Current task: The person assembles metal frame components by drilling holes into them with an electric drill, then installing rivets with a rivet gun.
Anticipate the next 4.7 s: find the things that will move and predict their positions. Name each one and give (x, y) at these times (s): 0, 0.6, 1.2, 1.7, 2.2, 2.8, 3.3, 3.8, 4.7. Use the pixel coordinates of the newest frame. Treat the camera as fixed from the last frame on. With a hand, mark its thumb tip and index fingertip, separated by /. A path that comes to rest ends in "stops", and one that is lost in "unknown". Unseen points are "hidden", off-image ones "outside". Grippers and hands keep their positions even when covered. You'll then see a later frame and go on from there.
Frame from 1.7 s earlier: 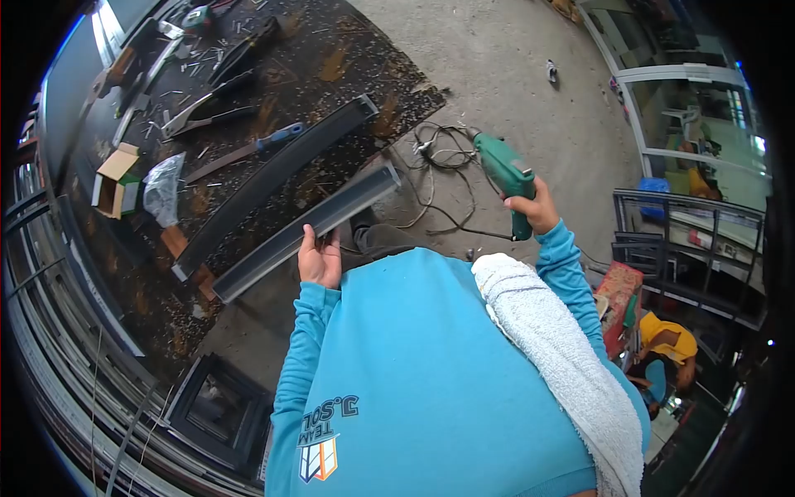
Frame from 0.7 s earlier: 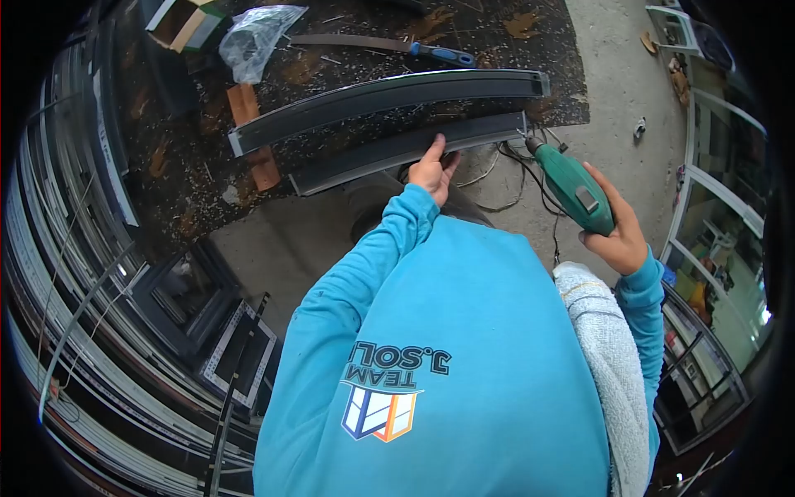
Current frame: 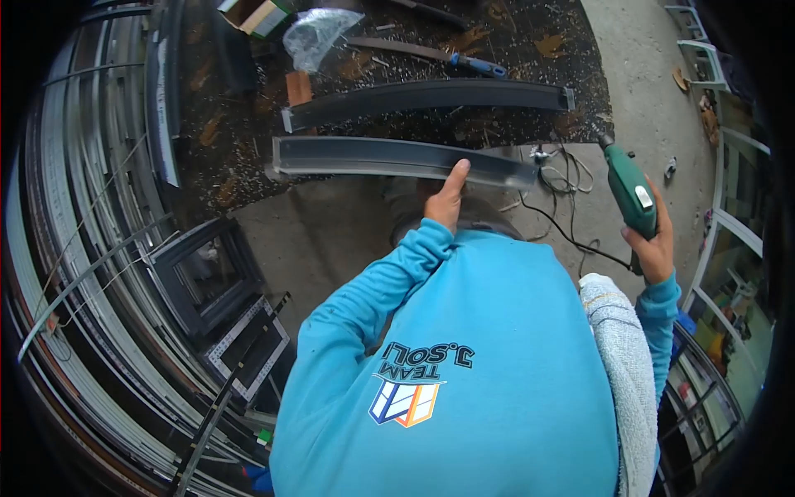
green electric drill: (631, 193) (582, 65) (575, 67) stops
dark grey aluminium frame profile: (407, 159) (319, 156) (299, 74) (224, 80) (211, 84) (192, 83) (156, 89) (158, 87) (186, 54)
dark grey aluminium frame profile: hidden (169, 78) (169, 78) (169, 78) (164, 85) (179, 90) (181, 101) stops
left hand: (459, 166)/(455, 168) (385, 180)/(363, 172) (366, 110)/(358, 106) (189, 117)/(182, 118) (167, 155)/(157, 154) (183, 147)/(170, 145) (153, 121)/(182, 95) (154, 119)/(188, 90) (196, 119)/(189, 79)
right hand: (630, 232)/(642, 173) (581, 88)/(608, 59) (450, 182)/(431, 125) (296, 140)/(285, 123) (258, 129)/(264, 125) (226, 123)/(232, 105) (216, 143)/(204, 93) (232, 149)/(212, 114) (257, 156)/(244, 123)

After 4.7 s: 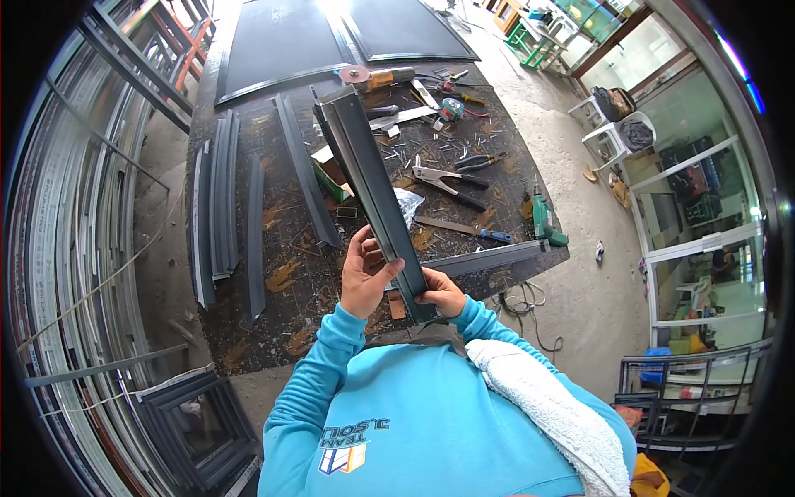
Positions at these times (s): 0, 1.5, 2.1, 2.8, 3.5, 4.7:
green electric drill: (543, 220) (543, 220) (543, 220) (543, 220) hidden (618, 318)
dark grey aluminium frame profile: (376, 201) (497, 241) (371, 270) (305, 262) stops
dark grey aluminium frame profile: (255, 236) (255, 236) (255, 236) (231, 225) (489, 304) (507, 283)
left hand: (400, 263)/(376, 225) (487, 219)/(475, 212) (359, 266)/(351, 259) (243, 273)/(230, 270) (449, 359)/(446, 329) (499, 297)/(506, 275)
right hand: (420, 301)/(401, 275) (507, 272)/(485, 252) (393, 322)/(373, 295) (408, 270)/(399, 252) (539, 229)/(552, 200) (620, 331)/(615, 316)

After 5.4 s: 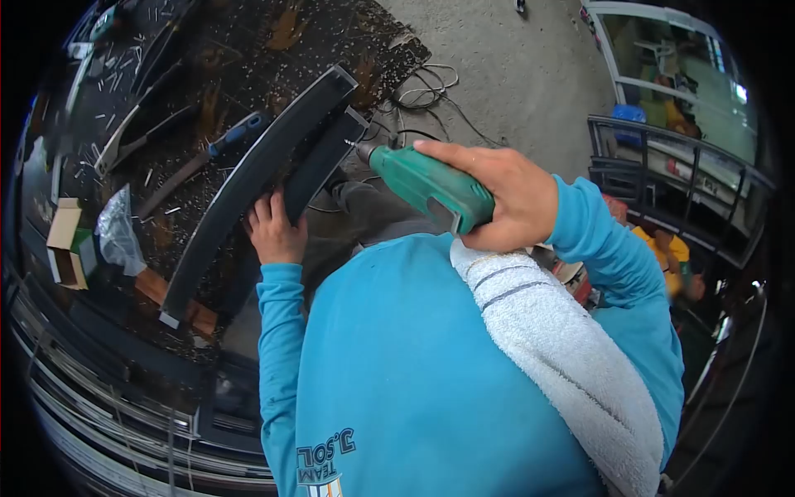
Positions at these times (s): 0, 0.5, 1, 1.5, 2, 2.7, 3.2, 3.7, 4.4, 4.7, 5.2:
green electric drill: (430, 184) (406, 143) (395, 134) (397, 156) (398, 145) (418, 156) (422, 174) (400, 174) (222, 394) (219, 393) (214, 395)
dark grey aluminium frame profile: (293, 196) (286, 200) (281, 197) (280, 200) (281, 201) (281, 211) (282, 209) (273, 230) (245, 278) (251, 260) (255, 244)
left hand: (300, 216)/(279, 185) (299, 216)/(278, 185) (297, 219)/(278, 183) (297, 219)/(279, 183) (296, 217)/(277, 186) (296, 216)/(277, 186) (296, 216)/(277, 186) (296, 217)/(278, 189) (287, 272)/(251, 236) (296, 258)/(263, 224) (300, 240)/(274, 210)
right hand: (470, 223)/(424, 142) (445, 181)/(398, 106) (443, 170)/(385, 100) (441, 187)/(382, 123) (449, 159)/(377, 112) (470, 176)/(400, 122) (468, 184)/(396, 138) (450, 176)/(382, 138) (256, 395)/(205, 367) (247, 390)/(203, 365) (237, 395)/(203, 365)

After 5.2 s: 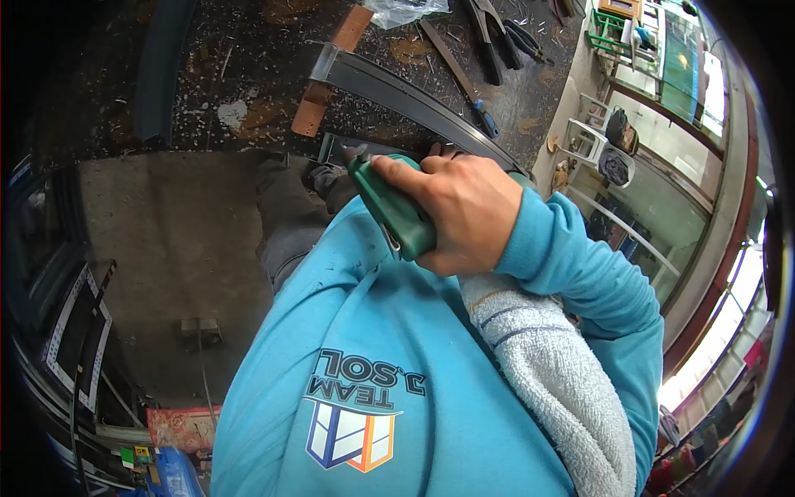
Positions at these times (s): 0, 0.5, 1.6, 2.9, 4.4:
green electric drill: (391, 205) (408, 201) (391, 215) (530, 139) (530, 139)
dark grey aluminium frame profile: (416, 159) (416, 160) (327, 139) (476, 222) (550, 273)
flat metal file with blue handle: (461, 78) (461, 78) (461, 78) (461, 78) (500, 289)
left hand: (454, 201)/(464, 172) (452, 190)/(460, 167) (446, 184)/(455, 170) (459, 223)/(500, 200) (550, 283)/(546, 264)
right hand: (436, 243)/(393, 164) (446, 250)/(411, 165) (429, 248)/(391, 186) (486, 242)/(466, 207) (489, 318)/(493, 306)

